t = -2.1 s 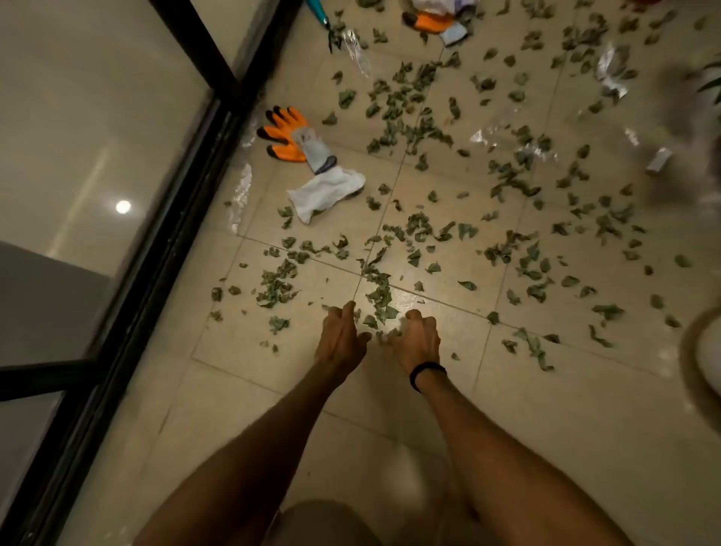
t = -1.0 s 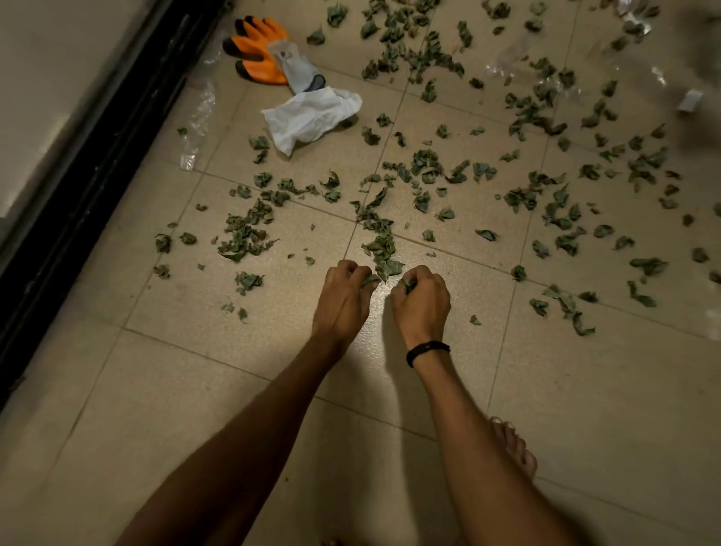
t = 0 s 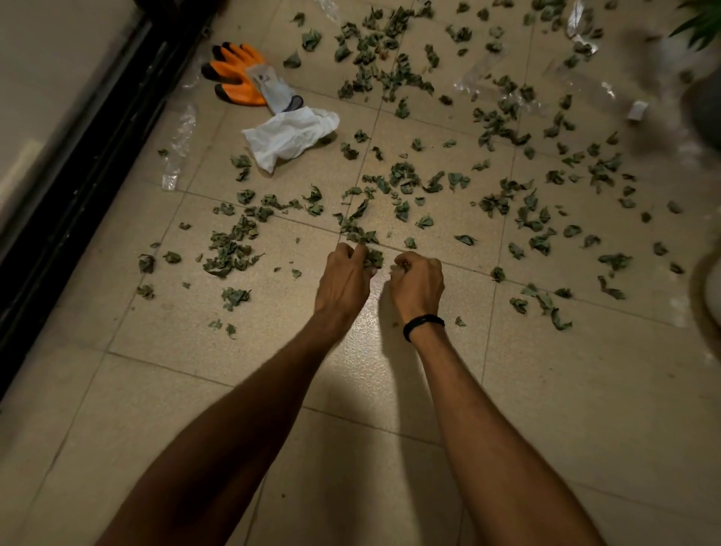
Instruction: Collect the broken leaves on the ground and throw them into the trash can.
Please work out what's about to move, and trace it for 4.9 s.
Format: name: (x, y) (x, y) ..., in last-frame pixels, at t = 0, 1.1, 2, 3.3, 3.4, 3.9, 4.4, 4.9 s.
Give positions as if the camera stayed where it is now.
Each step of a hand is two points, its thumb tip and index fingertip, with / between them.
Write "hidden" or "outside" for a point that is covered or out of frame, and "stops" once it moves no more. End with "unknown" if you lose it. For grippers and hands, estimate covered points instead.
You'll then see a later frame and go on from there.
handful of dried green leaves: (402, 267) (413, 244) (421, 265) (439, 275) (441, 274) (394, 231) (401, 231) (400, 244)
small handful of dried green leaves: (371, 260) (361, 249) hidden hidden hidden hidden hidden hidden
left hand: (371, 268)/(363, 253) (385, 254)/(359, 251) (348, 264)/(355, 274) (395, 288)/(392, 289) (387, 277)/(387, 283) (359, 279)/(358, 266) (352, 276)/(343, 275) (313, 259)/(320, 256)
right hand: (405, 267)/(403, 257) (420, 249)/(417, 242) (422, 259)/(421, 260) (432, 280)/(423, 281) (427, 273)/(426, 271) (397, 238)/(390, 242) (395, 234)/(392, 232) (397, 231)/(398, 231)

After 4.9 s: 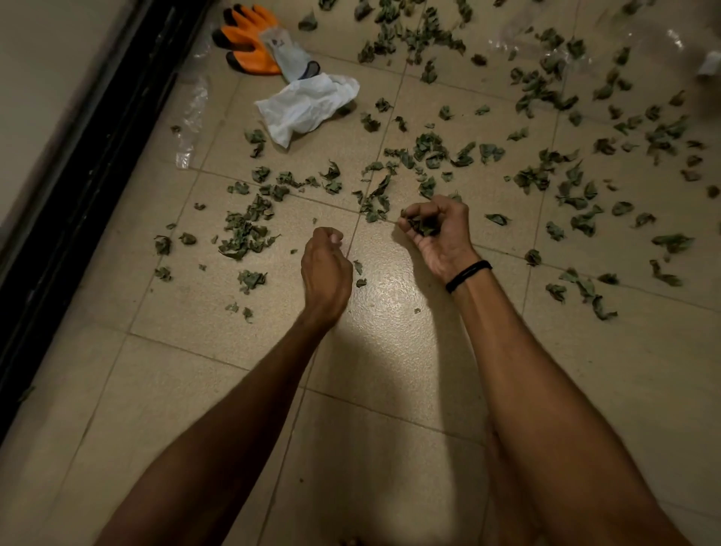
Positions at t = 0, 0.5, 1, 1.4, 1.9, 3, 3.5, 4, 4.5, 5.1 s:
handful of dried green leaves: (425, 224) (437, 227) (462, 235) (442, 242) (379, 199) (426, 192) (464, 210) (445, 199) (499, 220) (480, 209)
small handful of dried green leaves: hidden hidden (334, 242) (341, 230) (350, 217) (337, 215) hidden hidden hidden hidden
left hand: (330, 241)/(338, 238) (370, 281)/(356, 273) (334, 247)/(341, 245) (388, 225)/(360, 214) (354, 212)/(354, 211) (337, 231)/(336, 234) (410, 216)/(396, 213) (407, 217)/(403, 227) (381, 192)/(384, 181) (378, 198)/(387, 197)
right hand: (421, 210)/(423, 210) (425, 208)/(425, 201) (460, 215)/(458, 215) (430, 240)/(430, 243) (383, 209)/(386, 197) (417, 191)/(422, 196) (470, 212)/(467, 208) (441, 201)/(442, 203) (510, 215)/(504, 204) (483, 218)/(483, 209)

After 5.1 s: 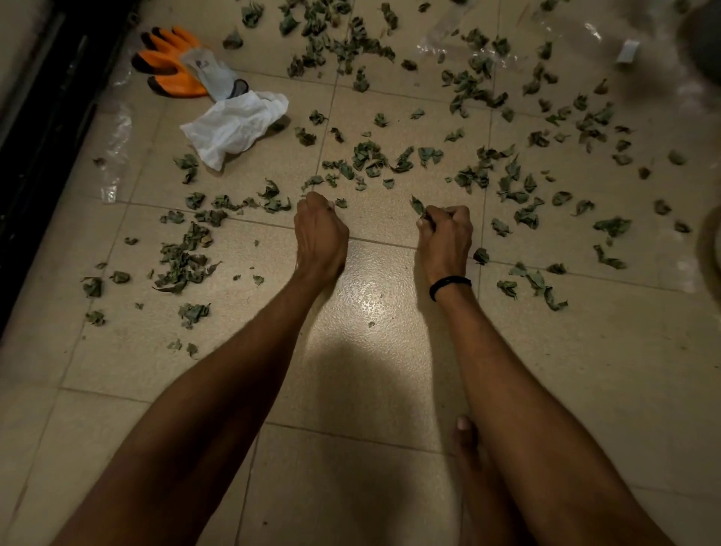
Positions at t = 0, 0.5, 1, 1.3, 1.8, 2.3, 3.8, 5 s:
handful of dried green leaves: (424, 213) (412, 204) (376, 219) (399, 216) (399, 227) (397, 218) (369, 244) (323, 208)
small handful of dried green leaves: hidden hidden (283, 215) (326, 211) hidden hidden (317, 232) (230, 241)
left hand: (318, 213)/(328, 211) (340, 208)/(336, 212) (297, 210)/(291, 209) (328, 215)/(328, 212) (323, 209)/(322, 211) (328, 191)/(299, 174) (323, 228)/(328, 239) (244, 231)/(237, 236)
right hand: (427, 222)/(427, 213) (417, 211)/(414, 201) (366, 217)/(367, 218) (381, 217)/(380, 222) (383, 237)/(405, 217) (388, 215)/(392, 221) (350, 228)/(344, 228) (297, 202)/(304, 210)

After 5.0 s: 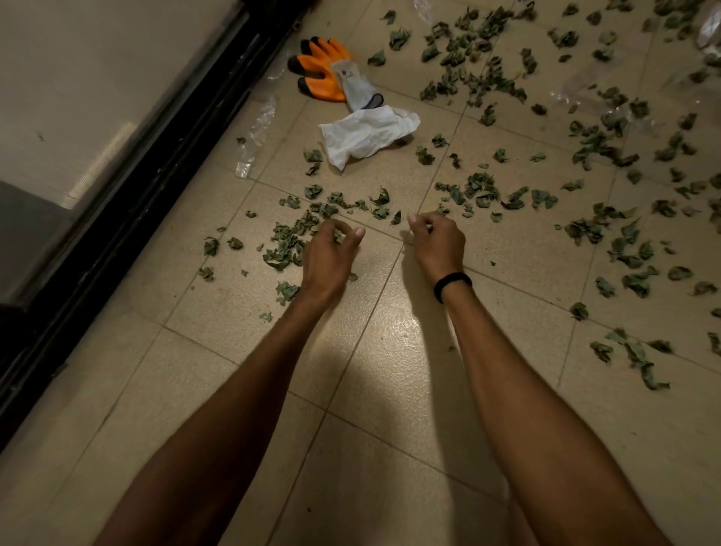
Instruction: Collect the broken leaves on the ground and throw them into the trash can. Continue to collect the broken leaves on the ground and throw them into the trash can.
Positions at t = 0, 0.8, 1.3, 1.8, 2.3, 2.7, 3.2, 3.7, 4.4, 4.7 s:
handful of dried green leaves: (427, 225) (382, 202) (342, 206) (289, 211) outside outside outside outside hidden hidden
small handful of dried green leaves: (339, 235) (350, 265) (247, 312) (55, 400) outside hidden hidden outside hidden hidden
left hand: (361, 230)/(350, 233) (342, 265)/(345, 267) (325, 264)/(335, 258) (198, 251)/(203, 260) outside unknown
right hand: (411, 215)/(413, 224) (381, 204)/(387, 194) (392, 203)/(396, 203) (262, 202)/(273, 203) outside outside outside outside (56, 325)/(60, 361) (281, 294)/(289, 294)

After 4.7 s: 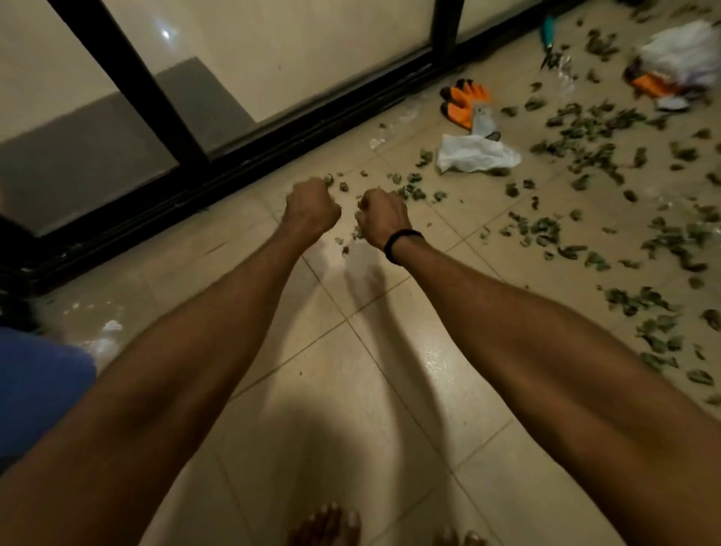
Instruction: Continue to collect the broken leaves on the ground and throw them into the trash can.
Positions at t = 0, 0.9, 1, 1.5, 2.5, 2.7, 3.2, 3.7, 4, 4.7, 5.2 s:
bunch of broken leaf pieces: (359, 233) (357, 233) (357, 231) (400, 221) (380, 220) (361, 231) (365, 218) (368, 205) (348, 186) hidden hidden
small bunch of broken leaf pieces: hidden (344, 243) (343, 246) (340, 239) (323, 223) (319, 230) (318, 212) (318, 197) (323, 191) (334, 179) hidden
left hand: (326, 205)/(325, 215) (343, 251)/(345, 250) (338, 251)/(343, 251) (331, 241)/(338, 229) (322, 230)/(326, 222) (314, 225)/(320, 229) (306, 213)/(314, 218) (323, 198)/(312, 194) (298, 182)/(304, 188) (337, 181)/(331, 182) (324, 176)/(328, 191)
right hand: (364, 215)/(368, 219) (358, 235)/(361, 239) (359, 237)/(358, 239) (401, 222)/(396, 221) (377, 228)/(373, 229) (357, 238)/(361, 241) (343, 240)/(340, 245) (367, 199)/(365, 194) (353, 183)/(350, 179) (364, 171)/(365, 168) (362, 174)/(362, 172)

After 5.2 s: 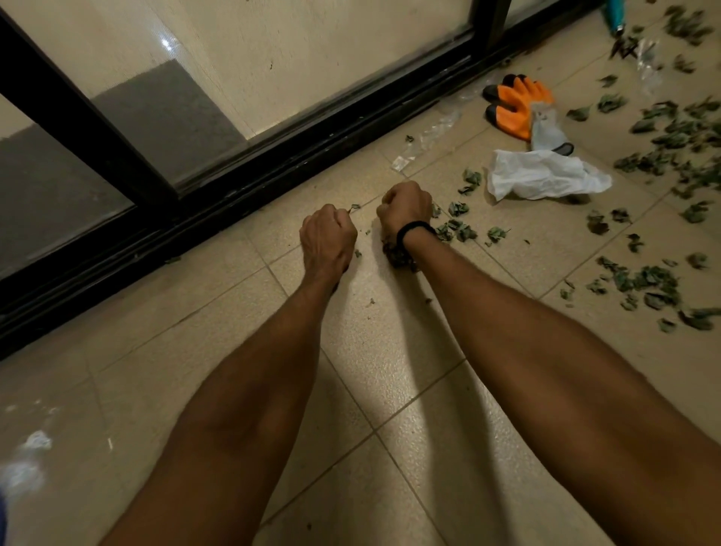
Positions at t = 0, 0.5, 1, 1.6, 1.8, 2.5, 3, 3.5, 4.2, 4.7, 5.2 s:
bunch of broken leaf pieces: hidden hidden (428, 260) (458, 261) (479, 245) (495, 236) (499, 235) (528, 236) (503, 240) (487, 242) (446, 238)
small bunch of broken leaf pieces: hidden hidden hidden (400, 254) (398, 249) (391, 228) (414, 241) (408, 240) (400, 239) (408, 234) (383, 236)
left hand: (335, 210)/(341, 230) (347, 227)/(353, 223) (360, 249)/(361, 255) (409, 255)/(393, 256) (399, 245)/(392, 260) (398, 240)/(396, 236) (403, 233)/(408, 249) (386, 230)/(394, 244) (385, 223)/(402, 231) (419, 240)/(403, 235) (380, 232)/(388, 220)
right hand: (387, 205)/(387, 201) (435, 230)/(429, 238) (412, 266)/(426, 250) (436, 264)/(448, 266) (466, 248)/(476, 240) (485, 240)/(493, 244) (500, 227)/(501, 237) (509, 229)/(520, 233) (491, 274)/(503, 277) (464, 238)/(467, 242) (452, 241)/(445, 238)

